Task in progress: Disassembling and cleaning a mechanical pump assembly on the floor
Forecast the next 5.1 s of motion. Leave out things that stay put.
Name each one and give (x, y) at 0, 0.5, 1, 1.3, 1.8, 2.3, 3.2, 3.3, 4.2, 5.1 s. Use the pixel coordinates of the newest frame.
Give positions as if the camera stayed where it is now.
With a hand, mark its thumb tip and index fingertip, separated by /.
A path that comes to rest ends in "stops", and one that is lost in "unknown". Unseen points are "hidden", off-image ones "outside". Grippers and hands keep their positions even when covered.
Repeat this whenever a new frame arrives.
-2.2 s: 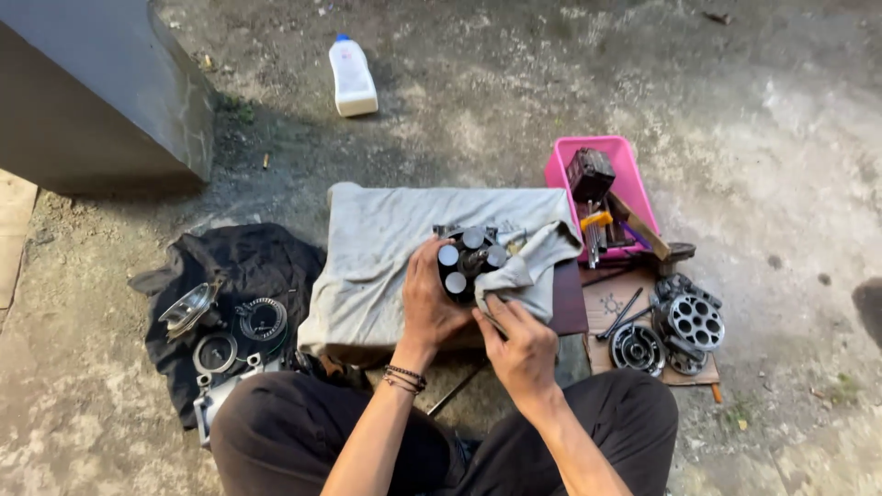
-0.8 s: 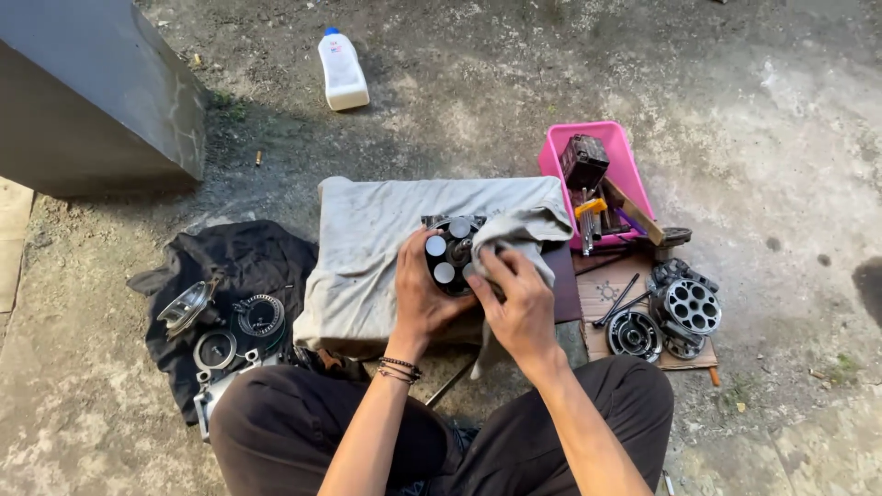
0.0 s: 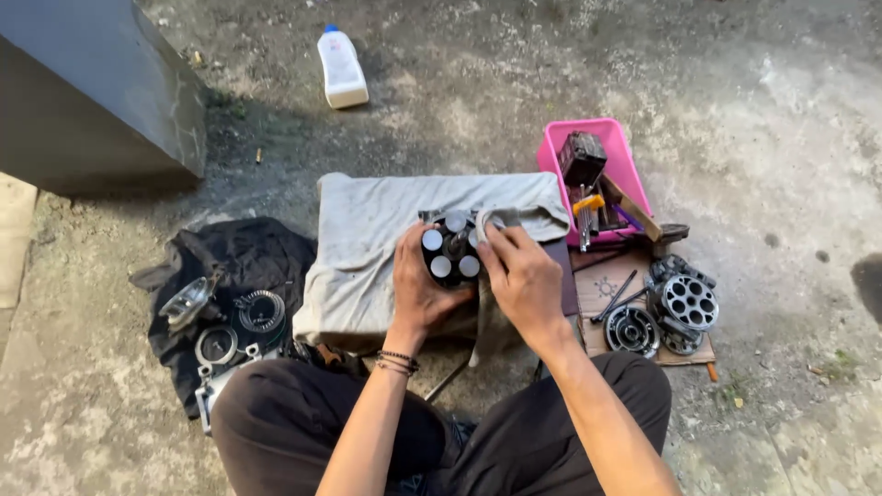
right hand: (478, 246)/(482, 228) (474, 257)/(474, 237) (492, 264)/(493, 243) (482, 264)/(476, 246) (501, 271)/(497, 251) (499, 291)/(487, 268) (486, 239)/(456, 215) (475, 242)/(449, 219) (482, 238)/(454, 224) (497, 263)/(474, 234)

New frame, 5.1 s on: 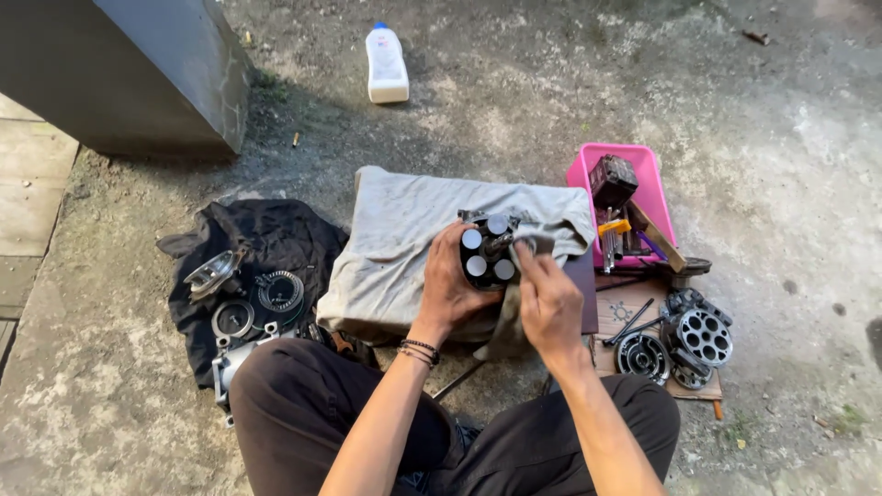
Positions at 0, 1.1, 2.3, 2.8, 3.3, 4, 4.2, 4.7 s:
metal pump assembly with pistons and shaft: (489, 251) (485, 246) (481, 248) (483, 247) (483, 248) (483, 247) (481, 246) (470, 247)
light grey cloth: (436, 241) (437, 235) (442, 241) (440, 238) (439, 239) (447, 236) (445, 238) (456, 244)
left hand: (505, 289)/(475, 226) (505, 282)/(468, 225) (514, 279)/(452, 213) (515, 280)/(471, 226) (510, 280)/(471, 226) (515, 273)/(440, 229) (515, 265)/(452, 227) (488, 273)/(465, 214)
right hand: (532, 274)/(511, 244) (523, 280)/(516, 240) (540, 288)/(521, 252) (539, 271)/(513, 244) (530, 250)/(501, 218) (561, 293)/(553, 253) (551, 302)/(542, 262) (558, 301)/(550, 262)

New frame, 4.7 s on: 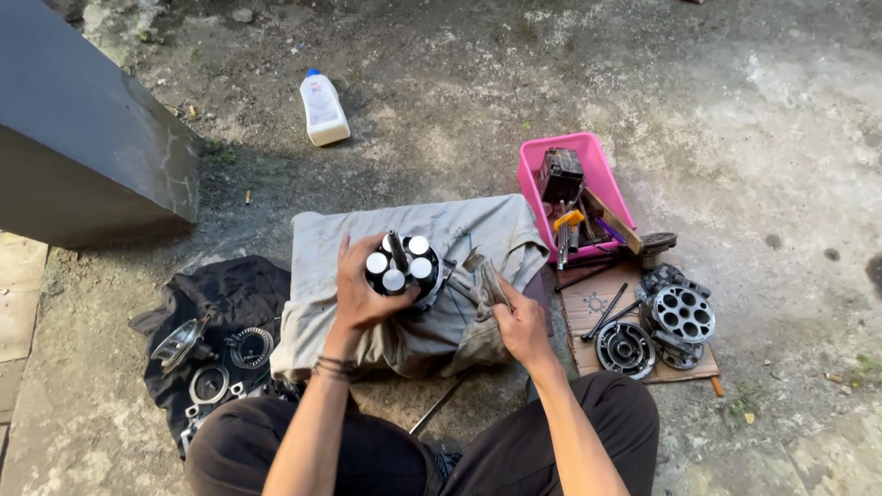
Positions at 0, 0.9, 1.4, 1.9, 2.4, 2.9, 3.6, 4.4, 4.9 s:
light grey cloth: (386, 269) (367, 269) stops
left hand: (424, 292)/(392, 237) (412, 298)/(383, 240) (456, 300)/(387, 240) (445, 289)/(394, 247) (440, 290)/(394, 247) stops
right hand: (497, 308)/(485, 270) (451, 291)/(427, 256) (469, 329)/(452, 290) (463, 285)/(439, 250) (462, 271)/(431, 244) (461, 295)/(433, 264) (459, 260)/(421, 246) (455, 273)/(416, 245) (451, 253)/(423, 245)

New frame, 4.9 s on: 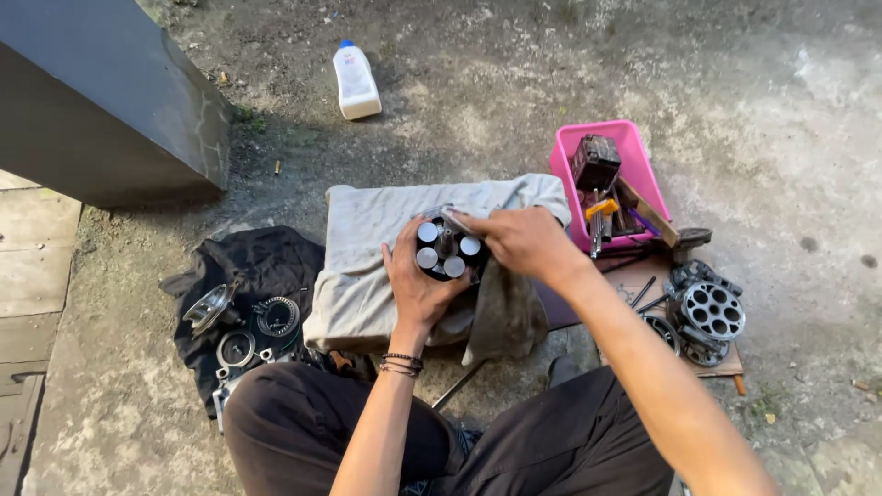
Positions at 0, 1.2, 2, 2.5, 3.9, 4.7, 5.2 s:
metal pump assembly with pistons and shaft: (448, 248) (445, 247) (443, 240) (450, 247) (454, 243) (447, 228) (445, 227)
light grey cloth: (409, 244) (411, 243) (406, 241) (411, 249) (459, 265) (449, 248) (449, 248)
left hand: (471, 273)/(429, 220) (469, 272)/(427, 219) (467, 271)/(426, 213) (470, 277)/(430, 221) (482, 278)/(429, 218) (458, 277)/(412, 203) (464, 269)/(409, 200)
right hand: (490, 233)/(461, 223) (514, 286)/(484, 260) (474, 293)/(450, 252) (487, 314)/(470, 273) (574, 315)/(584, 288) (438, 253)/(481, 190) (430, 239)/(462, 205)

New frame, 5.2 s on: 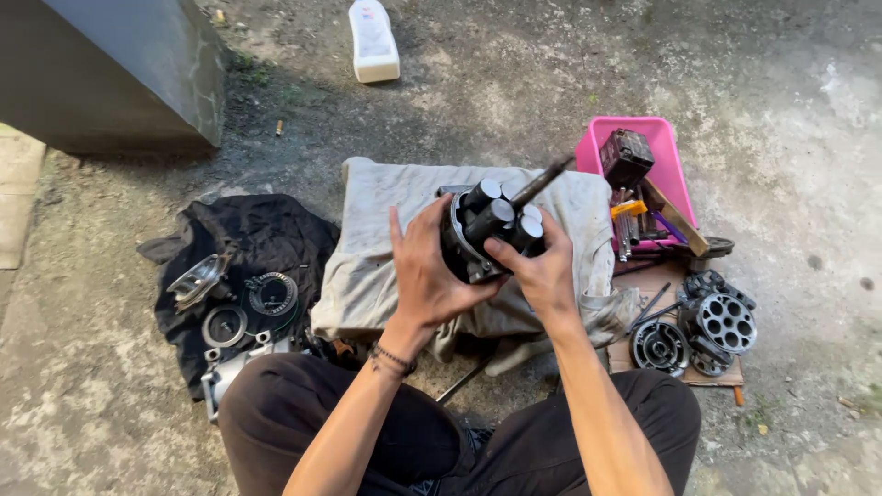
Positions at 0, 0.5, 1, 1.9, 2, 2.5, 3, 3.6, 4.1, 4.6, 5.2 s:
metal pump assembly with pistons and shaft: (489, 231) (483, 275) (467, 277) (462, 266) (464, 262) (467, 261) (468, 268) (455, 259) (458, 242) stops
left hand: (505, 277)/(454, 198) (503, 346)/(396, 221) (481, 340)/(417, 221) (467, 318)/(415, 222) (470, 320)/(414, 216) (470, 318)/(420, 217) (459, 310)/(433, 217) (445, 288)/(427, 206) (442, 251)/(419, 226) (458, 279)/(414, 188) (456, 278)/(421, 201)
right hand: (474, 244)/(507, 208) (519, 278)/(498, 265) (503, 284)/(489, 269) (488, 275)/(484, 282) (492, 273)/(485, 282) (495, 269)/(491, 286) (495, 263)/(474, 302) (481, 271)/(477, 317) (475, 247)/(498, 299) (476, 264)/(495, 296) (483, 269)/(487, 295)

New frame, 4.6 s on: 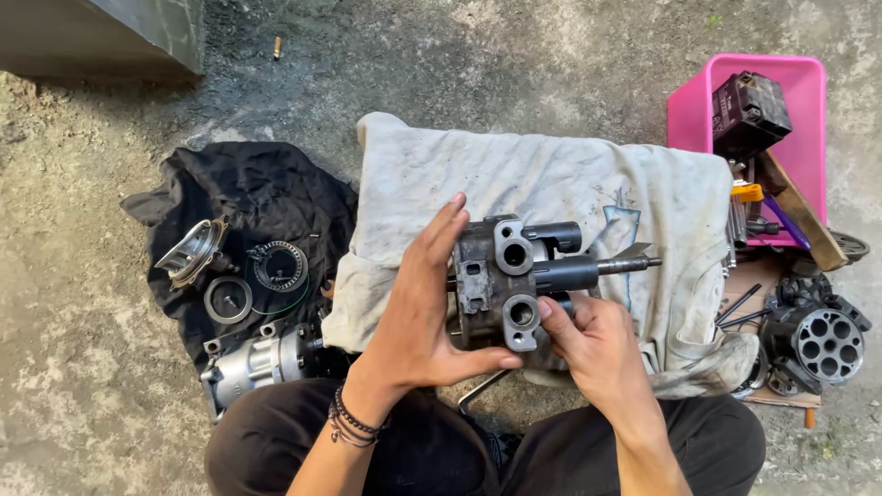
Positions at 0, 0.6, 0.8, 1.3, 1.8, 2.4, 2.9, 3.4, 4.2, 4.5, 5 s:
purple toothbrush: (787, 223) (787, 223) (787, 223) (787, 223) (787, 223) (787, 223) (787, 223) (757, 204) outside (675, 329) (625, 305)
left hand: (523, 364)/(466, 212) (515, 350)/(475, 233) (515, 351)/(476, 235) (508, 348)/(475, 234) (513, 351)/(477, 235) (518, 353)/(478, 235) (510, 339)/(477, 228) (514, 328)/(483, 216) (505, 347)/(473, 233) (502, 347)/(466, 235) (502, 347)/(461, 239)
right hand: (540, 303)/(560, 348) (547, 308)/(546, 337) (553, 313)/(541, 327) (509, 350)/(526, 316) (549, 360)/(581, 319) (727, 359)/(731, 379) (857, 315)/(865, 302) (778, 225)/(780, 222) outside (709, 398)/(676, 378) (668, 368)/(645, 356)

